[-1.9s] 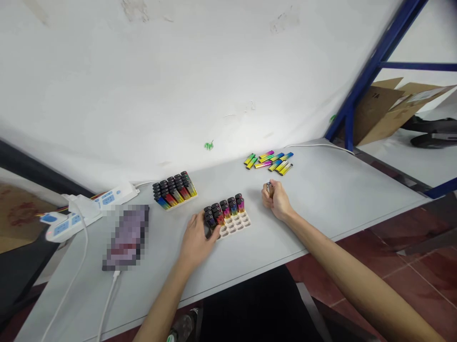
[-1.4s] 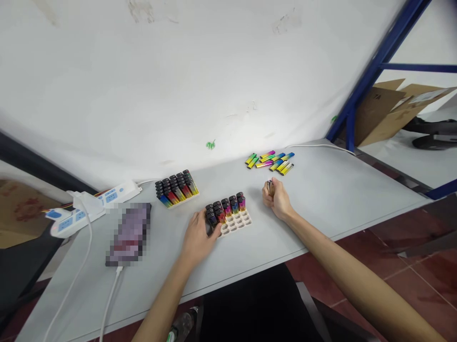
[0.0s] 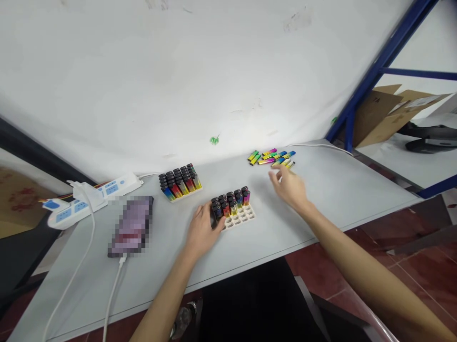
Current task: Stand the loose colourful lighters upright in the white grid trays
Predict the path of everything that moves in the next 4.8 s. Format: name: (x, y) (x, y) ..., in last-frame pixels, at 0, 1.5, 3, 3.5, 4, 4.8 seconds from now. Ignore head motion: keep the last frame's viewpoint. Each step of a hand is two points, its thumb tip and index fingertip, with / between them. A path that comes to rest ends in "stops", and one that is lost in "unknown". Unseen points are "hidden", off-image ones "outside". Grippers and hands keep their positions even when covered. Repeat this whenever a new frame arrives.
grey and yellow lighter: (290, 165) (278, 181) (242, 203) stops
grey and yellow lighter: (285, 163) (285, 163) (285, 163) (284, 163) (286, 169) (274, 174)
right hand: (271, 173)/(273, 171) (276, 170)/(278, 187) (243, 207)/(243, 202) (279, 167)/(281, 166) (282, 171)/(284, 168) (272, 169)/(273, 177)

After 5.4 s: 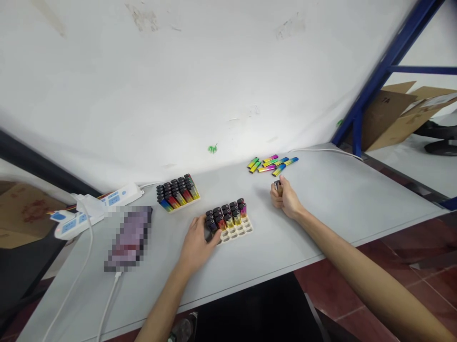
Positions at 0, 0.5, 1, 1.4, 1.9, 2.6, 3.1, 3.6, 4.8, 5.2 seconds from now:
grey and yellow lighter: (278, 188) (273, 193) (245, 215) stops
blue and yellow lighter: (278, 170) (278, 170) (278, 170) (278, 170) (277, 172) (282, 180) (273, 185) (279, 185) (229, 229) (214, 234)
left hand: (217, 228)/(210, 216) (217, 228)/(210, 216) (218, 228)/(211, 215) (218, 228)/(210, 215) (217, 229)/(211, 216) (218, 228)/(209, 216) (218, 228)/(210, 216) (218, 228)/(209, 216) (207, 234)/(212, 214) (206, 236)/(213, 214)
right hand: (276, 177)/(280, 194) (272, 182)/(266, 193) (246, 215)/(249, 211) (245, 216)/(252, 218) (274, 178)/(277, 179) (280, 179)/(280, 177) (270, 177)/(271, 181) (277, 177)/(281, 189) (230, 234)/(231, 222) (216, 237)/(216, 229)

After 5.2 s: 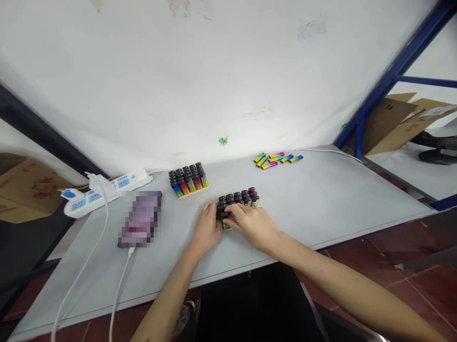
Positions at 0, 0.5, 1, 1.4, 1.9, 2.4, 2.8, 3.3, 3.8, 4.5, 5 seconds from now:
green and yellow lighter: (259, 158) (259, 158) (259, 160) (267, 172) (268, 176) (277, 174) (285, 172) (288, 177) (290, 177) (266, 203) (234, 215)
green and yellow lighter: (262, 161) (262, 163) (262, 165) (271, 175) (275, 178) stops
pink and yellow lighter: (278, 155) (278, 155) (280, 155) (288, 161) stops
blue and yellow lighter: (286, 159) (286, 159) (288, 159) (299, 167) stops
left hand: (215, 221)/(223, 202) (214, 220)/(221, 203) (212, 219)/(222, 210) (214, 217)/(221, 214) (213, 218)/(221, 211) (214, 218)/(221, 211) (214, 218)/(221, 212) (214, 217)/(221, 211) (214, 217)/(221, 211) (214, 219)/(220, 203) (214, 219)/(220, 201)
right hand: (227, 221)/(227, 213) (257, 165)/(258, 171) (255, 163)/(259, 156) (266, 175)/(266, 166) (266, 188)/(264, 171) (272, 175)/(275, 170) (288, 165)/(286, 170) (287, 165)/(289, 180) (292, 163)/(290, 179) (266, 204)/(269, 199) (235, 219)/(236, 211)

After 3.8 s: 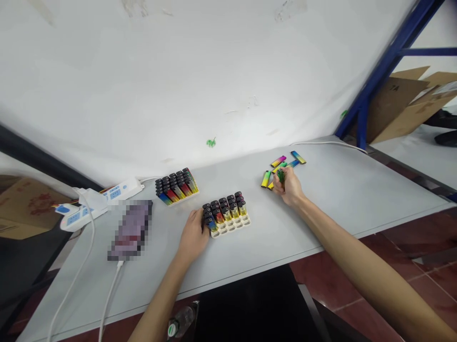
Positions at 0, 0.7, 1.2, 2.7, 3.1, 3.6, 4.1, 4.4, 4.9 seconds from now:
green and yellow lighter: (281, 177) (249, 212) (221, 223) stops
pink and yellow lighter: (273, 182) (273, 182) (273, 182) (287, 180) (290, 183) stops
left hand: (204, 224)/(210, 218) (203, 226)/(209, 209) stops
right hand: (282, 162)/(281, 180) (246, 213)/(251, 207) (222, 227)/(222, 219) (290, 171)/(279, 183) (291, 171)/(287, 189) (290, 172)/(288, 189) stops

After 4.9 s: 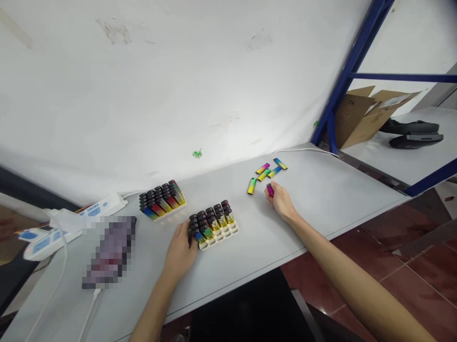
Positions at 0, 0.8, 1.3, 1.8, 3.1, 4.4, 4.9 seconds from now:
pink and yellow lighter: (271, 191) (262, 207) (219, 229) stops
green and yellow lighter: (251, 185) (251, 185) (251, 185) (251, 185) (259, 181) (260, 187) (238, 219)
right hand: (271, 181)/(272, 198) (258, 201)/(260, 206) (218, 232)/(217, 224) (232, 196)/(239, 208) (256, 187)/(259, 183) (259, 175)/(254, 189) (241, 214)/(240, 208)

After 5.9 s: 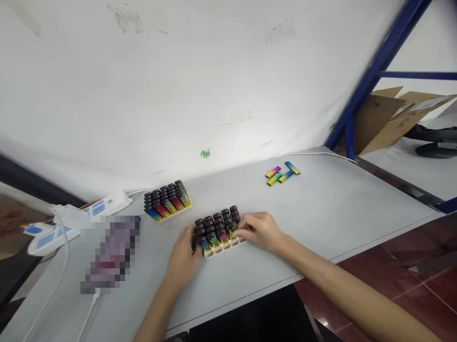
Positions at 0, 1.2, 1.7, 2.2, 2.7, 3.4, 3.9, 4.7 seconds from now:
green and yellow lighter: (274, 179) (269, 191) (271, 191) (278, 192) (278, 191) (264, 212) (246, 223) (242, 225)
right hand: (232, 234)/(242, 234) (265, 194)/(268, 190) (267, 185)/(267, 181) (276, 182)/(279, 198) (275, 182)/(280, 199) (258, 202)/(251, 210) (252, 221)/(253, 216) (243, 226)/(251, 219)

